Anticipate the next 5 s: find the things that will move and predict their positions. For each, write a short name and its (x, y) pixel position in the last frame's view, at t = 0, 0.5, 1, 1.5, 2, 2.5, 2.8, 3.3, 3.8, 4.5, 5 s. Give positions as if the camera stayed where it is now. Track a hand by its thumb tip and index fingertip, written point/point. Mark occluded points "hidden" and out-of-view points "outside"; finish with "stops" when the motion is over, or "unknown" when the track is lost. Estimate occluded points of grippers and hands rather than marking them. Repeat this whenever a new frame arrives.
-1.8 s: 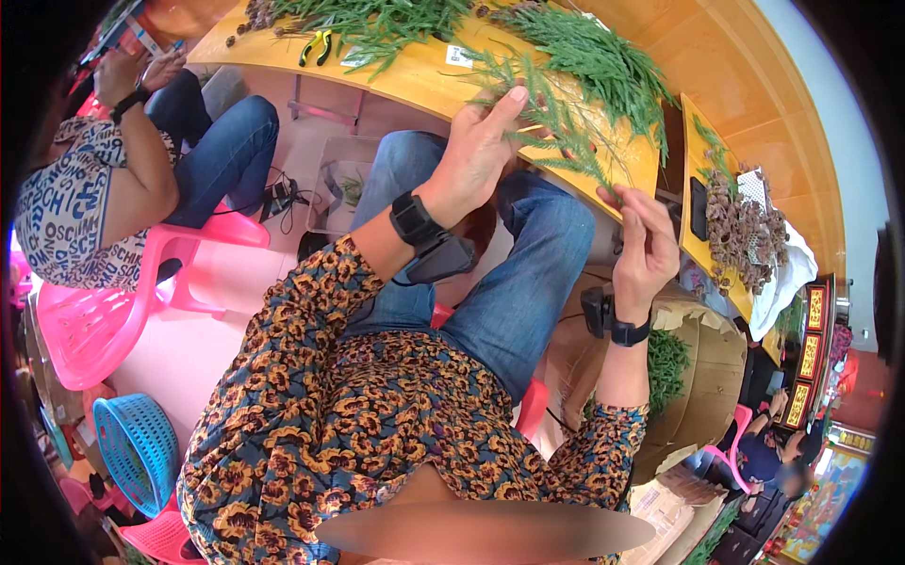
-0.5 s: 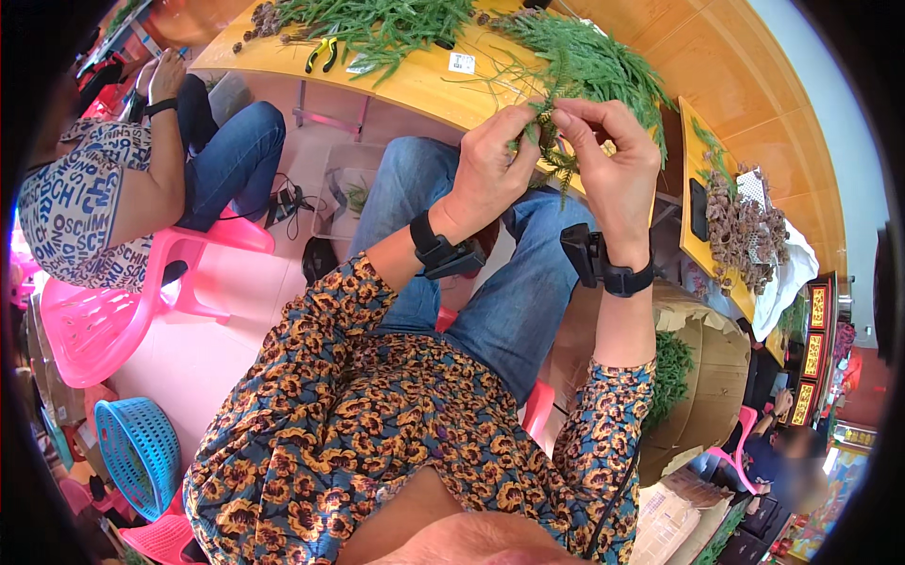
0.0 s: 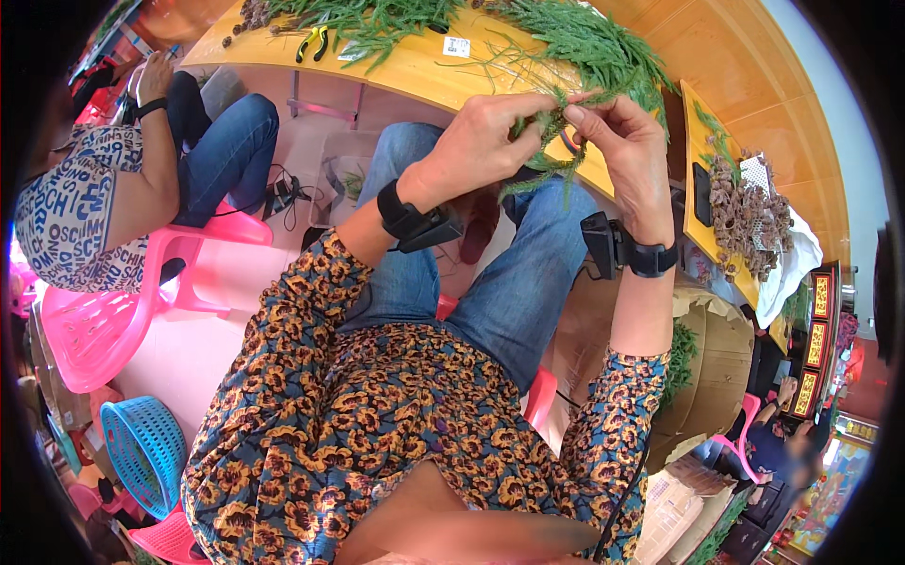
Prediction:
green fir sprig: (552, 141) (556, 148) (558, 158) (556, 154) (553, 154) (553, 150) (550, 154) (551, 156) (559, 169) (566, 204) (585, 207)
left hand: (539, 143)/(548, 125) (559, 143)/(568, 138) (570, 144)/(576, 146) (575, 140)/(571, 130) (564, 130)/(566, 132) (555, 115)/(565, 129) (563, 119)/(570, 133) (559, 123)/(568, 136) (572, 137)/(573, 147) (593, 178)/(581, 191) (611, 180)/(604, 189)
right hand: (572, 123)/(571, 118) (591, 121)/(587, 114) (585, 134)/(579, 130) (581, 136)/(577, 133) (575, 138)/(573, 141) (576, 123)/(573, 132) (578, 129)/(578, 139) (578, 127)/(574, 145) (586, 145)/(582, 154) (608, 183)/(585, 201) (612, 187)/(599, 203)

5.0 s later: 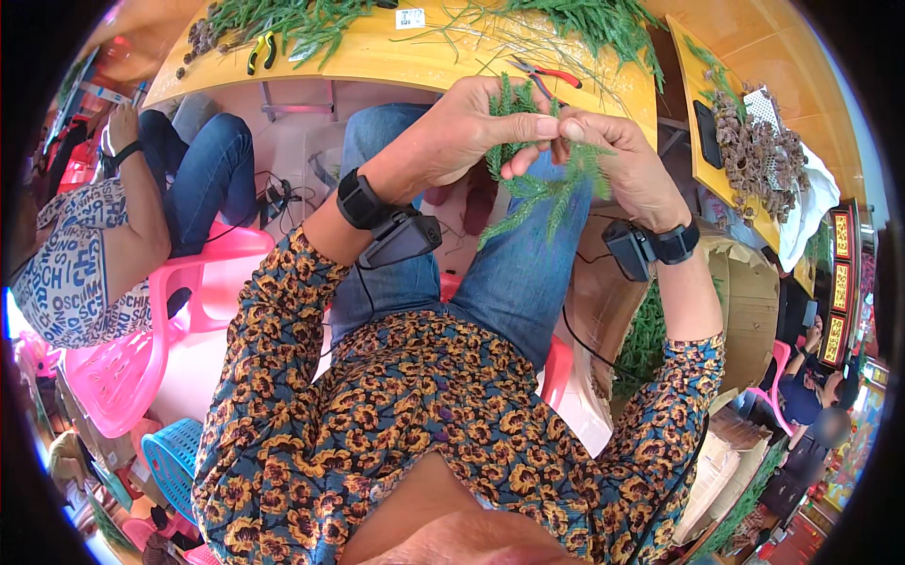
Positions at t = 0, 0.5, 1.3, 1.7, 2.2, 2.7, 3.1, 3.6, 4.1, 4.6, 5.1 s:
green fir sprig: (537, 167) (531, 167) (523, 164) (519, 179) (513, 155) (511, 134) (498, 120) (509, 124) (507, 125) (500, 181) (504, 143)
left hand: (558, 131)/(556, 142) (564, 132)/(557, 146) (549, 128)/(547, 130) (554, 147)/(554, 145) (557, 137)/(549, 141) (541, 106)/(531, 110) (521, 95)/(516, 97) (520, 84)/(521, 92) (522, 87)/(526, 97) (532, 170)/(529, 168) (542, 137)/(532, 142)
right hand: (567, 138)/(559, 159) (580, 152)/(563, 168) (583, 142)/(559, 152) (574, 153)/(554, 178) (552, 143)/(566, 146) (546, 117)/(560, 117) (541, 105)/(534, 109) (545, 100)/(550, 96) (563, 111)/(550, 115) (549, 184)/(530, 211) (535, 163)/(538, 158)

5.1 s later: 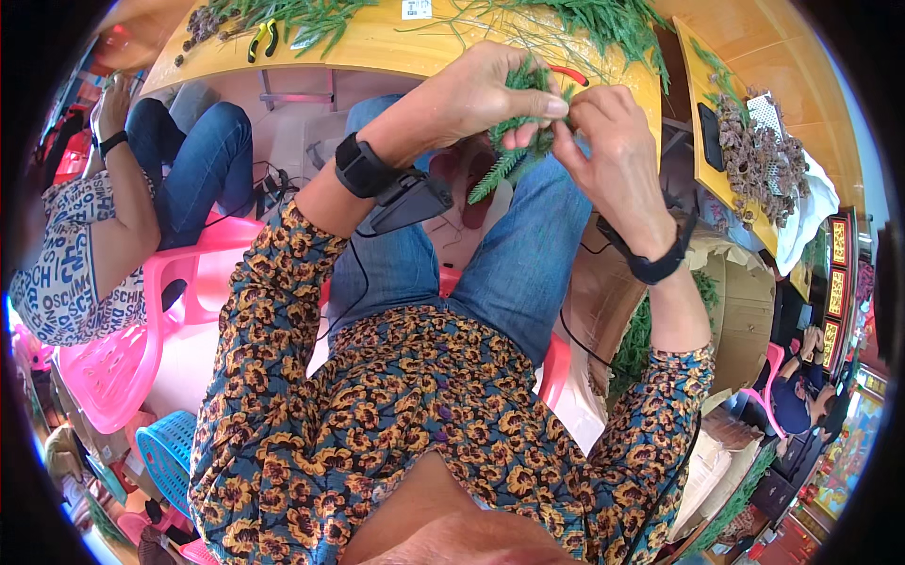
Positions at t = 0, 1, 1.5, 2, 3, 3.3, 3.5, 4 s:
green fir sprig: (523, 127) (513, 101) (526, 102) (521, 123) (523, 152) (517, 149) (503, 138) (494, 133)
left hand: (565, 121)/(553, 126) (522, 70)/(524, 79) (537, 66)/(539, 80) (539, 77)/(538, 87) (564, 144)/(557, 142) (553, 130)/(545, 131) (539, 119)/(530, 123) (518, 102)/(515, 111)
right hand: (554, 149)/(557, 145) (557, 88)/(556, 79) (575, 96)/(579, 86) (589, 102)/(545, 103) (578, 179)/(566, 181) (566, 170)/(568, 163) (547, 149)/(555, 141) (533, 134)/(539, 121)

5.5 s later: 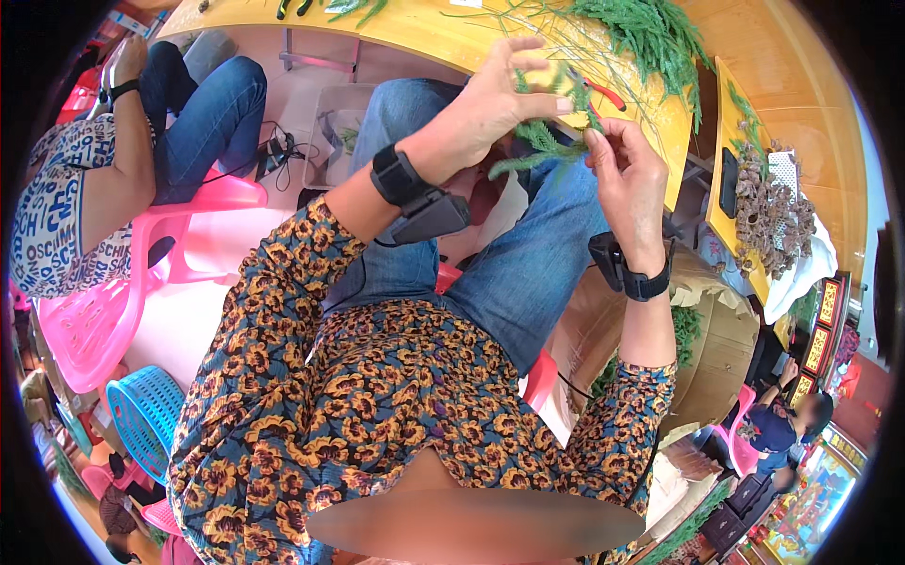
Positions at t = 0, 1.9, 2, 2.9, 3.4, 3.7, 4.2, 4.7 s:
green fir sprig: (553, 124) (517, 120) (516, 121) (532, 132) (533, 146) (531, 158) (526, 157) (523, 152)
red and black pliers: (595, 92) (595, 92) (595, 92) (626, 107) (609, 153) (601, 162) (595, 161) (588, 163)
left hand: (570, 103)/(563, 83) (529, 112)/(526, 107) (529, 112)/(526, 107) (555, 125)/(558, 121) (563, 140)/(572, 138) (560, 161)/(565, 160) (561, 161)/(558, 156) (562, 150)/(566, 125)
right hand: (593, 143)/(597, 139) (578, 121)/(576, 108) (586, 115)/(589, 100) (631, 130)/(609, 120) (611, 172)/(602, 156) (600, 193)/(590, 171) (583, 195)/(597, 150) (583, 199)/(586, 173)

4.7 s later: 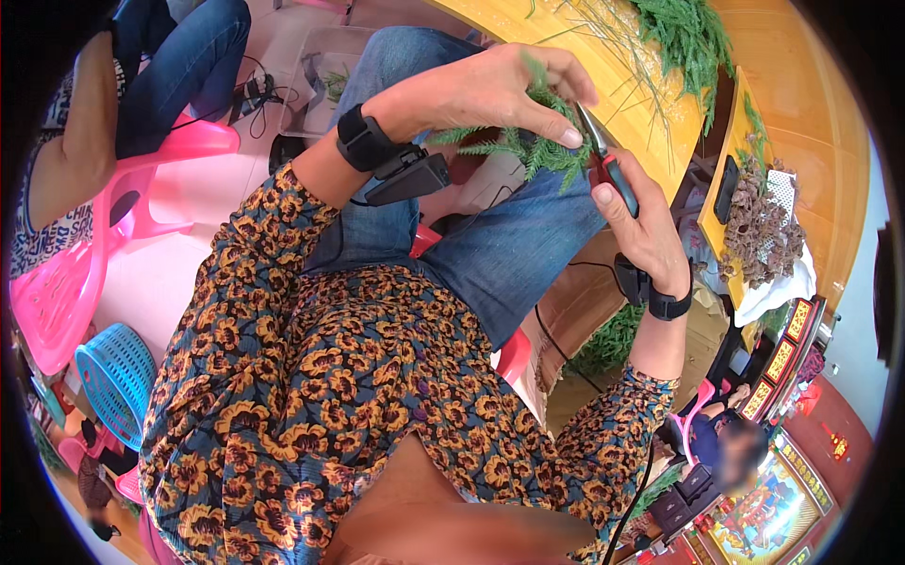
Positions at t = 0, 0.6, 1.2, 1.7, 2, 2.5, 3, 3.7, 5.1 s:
green fir sprig: (540, 138) (538, 141) (537, 137) (541, 132) (540, 134) (549, 125) (568, 109) (533, 75) (355, 91)
red and black pliers: (604, 161) (604, 158) (595, 160) (588, 157) (589, 168) (625, 134) (628, 99) (612, 79) (639, 101)
left hand: (583, 148)/(592, 119) (583, 157)/(586, 144) (577, 157)/(580, 141) (573, 156)/(575, 141) (572, 166)/(574, 150) (579, 150)/(582, 135) (583, 64)/(598, 85) (494, 11)/(563, 47) (359, 39)/(368, 34)
right hand: (592, 200)/(599, 170) (597, 193)/(591, 169) (575, 196)/(592, 157) (564, 196)/(591, 154) (573, 195)/(597, 162) (605, 160)/(611, 140) (599, 120)/(608, 107) (574, 96)/(576, 83) (631, 118)/(650, 109)

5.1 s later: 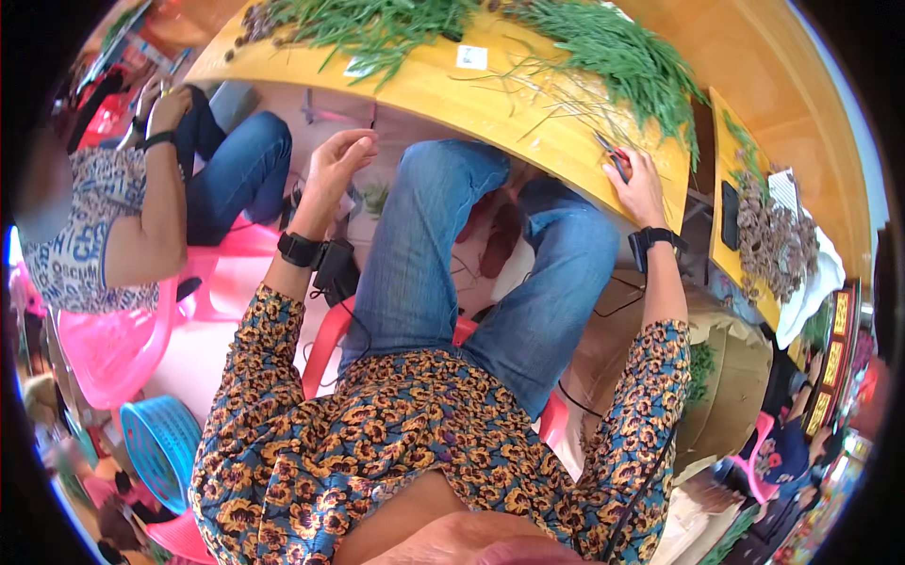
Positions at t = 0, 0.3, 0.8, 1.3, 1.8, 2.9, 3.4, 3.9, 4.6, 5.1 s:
green fir sprig: hidden hidden hidden (635, 48) (659, 75) (610, 108) (589, 49) (595, 101) (563, 113) (534, 113)
left hand: (372, 154)/(378, 148) (503, 97)/(507, 99) (575, 63)/(562, 55) (605, 28)/(597, 32) (635, 57)/(625, 55) (584, 150)/(577, 152) (576, 192)/(575, 181) (530, 133)/(533, 135) (491, 133)/(493, 137) (462, 120)/(469, 118)
right hand: (612, 176)/(626, 161) (611, 172)/(628, 160) (610, 172)/(629, 159) (617, 177)/(636, 165) (616, 180)/(634, 167) (643, 157)/(653, 154) (614, 105)/(625, 108) (651, 99)/(649, 100) (671, 74)/(667, 75) (598, 130)/(592, 121)

